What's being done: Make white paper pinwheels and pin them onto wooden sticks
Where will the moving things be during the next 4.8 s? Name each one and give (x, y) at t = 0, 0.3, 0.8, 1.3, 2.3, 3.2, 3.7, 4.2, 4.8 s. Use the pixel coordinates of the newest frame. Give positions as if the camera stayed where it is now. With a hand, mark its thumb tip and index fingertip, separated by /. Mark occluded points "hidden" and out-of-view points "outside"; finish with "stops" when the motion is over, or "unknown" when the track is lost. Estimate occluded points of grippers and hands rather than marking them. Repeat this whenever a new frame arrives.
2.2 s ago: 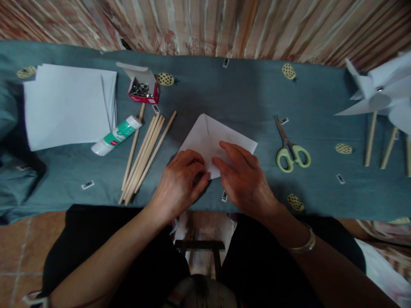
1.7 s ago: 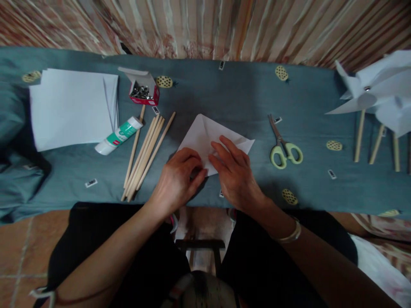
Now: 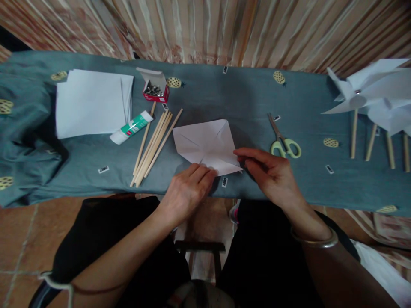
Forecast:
right hand: (246, 162)/(233, 154) (227, 165)/(224, 165) (218, 157)/(216, 159) (217, 156)/(215, 158) (217, 156)/(214, 158) (215, 157)/(207, 159) (210, 161)/(198, 159) (208, 163)/(197, 157) (223, 127)/(217, 112)

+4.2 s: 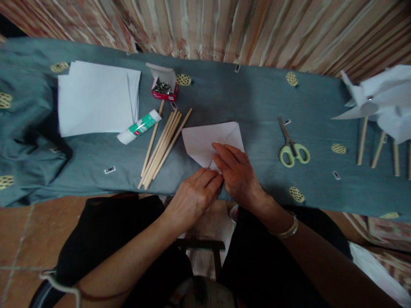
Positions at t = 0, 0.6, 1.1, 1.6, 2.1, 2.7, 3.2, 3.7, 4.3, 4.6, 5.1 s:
white paper pinwheel: (213, 149) (215, 149) (219, 156) (217, 161) (213, 161) (208, 158) (203, 158) stops
left hand: (221, 187)/(224, 182) (218, 187)/(228, 175) (187, 163)/(200, 153) (219, 192)/(221, 185) (205, 191)/(211, 185) (214, 199)/(223, 185) (210, 197)/(215, 184) (208, 193)/(215, 183) stops
right hand: (218, 166)/(207, 159) (234, 129)/(228, 113) (252, 163)/(250, 158) (255, 180)/(239, 166) (243, 187)/(230, 173) (225, 176)/(221, 174) (215, 168)/(211, 170) (216, 166)/(211, 169) (216, 166)/(208, 167) stops

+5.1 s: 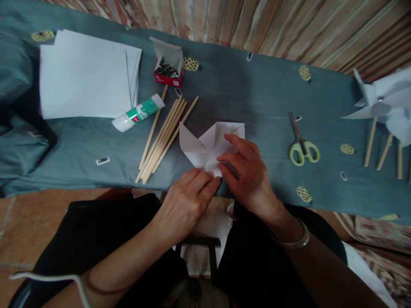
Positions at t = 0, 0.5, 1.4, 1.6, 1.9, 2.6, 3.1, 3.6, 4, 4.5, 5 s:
white paper pinwheel: (211, 151) (211, 151) (211, 148) (214, 150) (216, 149) (219, 166) (229, 152) (229, 149) (227, 150) stops
left hand: (214, 190)/(222, 181) (215, 190)/(220, 181) (214, 190)/(221, 181) (214, 191)/(221, 181) (209, 188)/(219, 180) (233, 205)/(236, 191) (214, 181)/(221, 176) (215, 181)/(221, 177) (217, 186)/(229, 172) stops
right hand: (224, 163)/(214, 162) (222, 166)/(209, 160) (220, 169)/(202, 156) (243, 151)/(227, 136) (241, 130)/(230, 116) (249, 173)/(246, 164) (261, 172)/(259, 163) (244, 177)/(238, 175) (233, 165)/(230, 167) stops

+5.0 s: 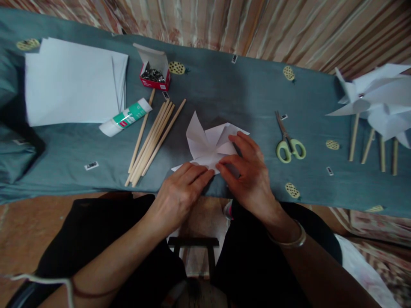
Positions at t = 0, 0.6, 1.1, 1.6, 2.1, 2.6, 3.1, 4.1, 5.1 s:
white paper pinwheel: (213, 151) (213, 151) (212, 150) (211, 151) (211, 151) (210, 152) (212, 147) (208, 145) (224, 142)
left hand: (205, 184)/(215, 172) (205, 184)/(214, 172) (205, 183)/(214, 171) (205, 182)/(213, 172) (206, 182)/(214, 172) (205, 181)/(214, 171) (203, 178)/(212, 171) (190, 149)/(166, 112) (214, 147)/(216, 134)
right hand: (221, 164)/(219, 167) (221, 163)/(218, 165) (219, 162)/(215, 164) (222, 163)/(208, 157) (218, 163)/(201, 156) (217, 163)/(200, 157) (244, 155)/(230, 137) (218, 140)/(231, 116) (253, 116)/(247, 112)

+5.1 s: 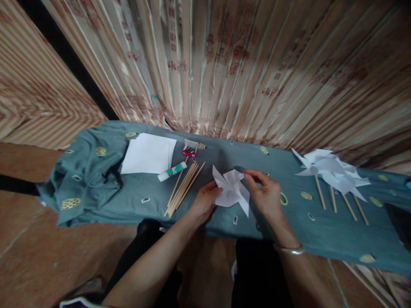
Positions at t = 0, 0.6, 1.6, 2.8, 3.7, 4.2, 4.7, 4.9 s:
left hand: (227, 190)/(227, 183) (228, 194)/(227, 184) (230, 194)/(230, 185) (232, 196)/(230, 186) (229, 190)/(225, 180) (229, 185)/(226, 177) (231, 186)/(228, 179) (234, 184)/(231, 180)
right hand: (246, 175)/(243, 172) (192, 151)/(191, 154) (190, 149)/(190, 152) (188, 148)/(190, 151) (260, 210)/(253, 209) (259, 206)/(256, 207) (257, 215)/(254, 215) (256, 206)/(256, 204)

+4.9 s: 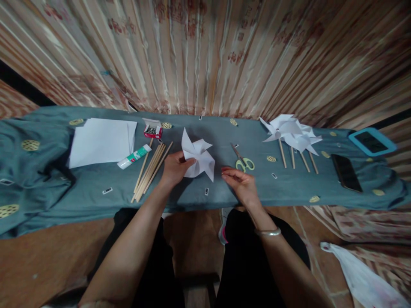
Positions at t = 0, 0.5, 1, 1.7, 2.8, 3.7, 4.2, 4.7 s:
white paper pinwheel: (197, 157) (207, 159) (209, 169) (206, 166) (207, 169) stops
metal thumbtack: hidden (229, 161) (222, 164) (213, 167) (209, 169) stops
left hand: (199, 160)/(196, 157) (206, 166)/(202, 161) (208, 173)/(206, 172) (209, 170)/(204, 165) stops
right hand: (222, 177)/(223, 175) (232, 162)/(231, 160) (223, 169)/(223, 165) (215, 169)/(215, 166) (212, 171)/(212, 168) (211, 168)/(216, 164) (210, 169)/(222, 149) (209, 170)/(216, 153)

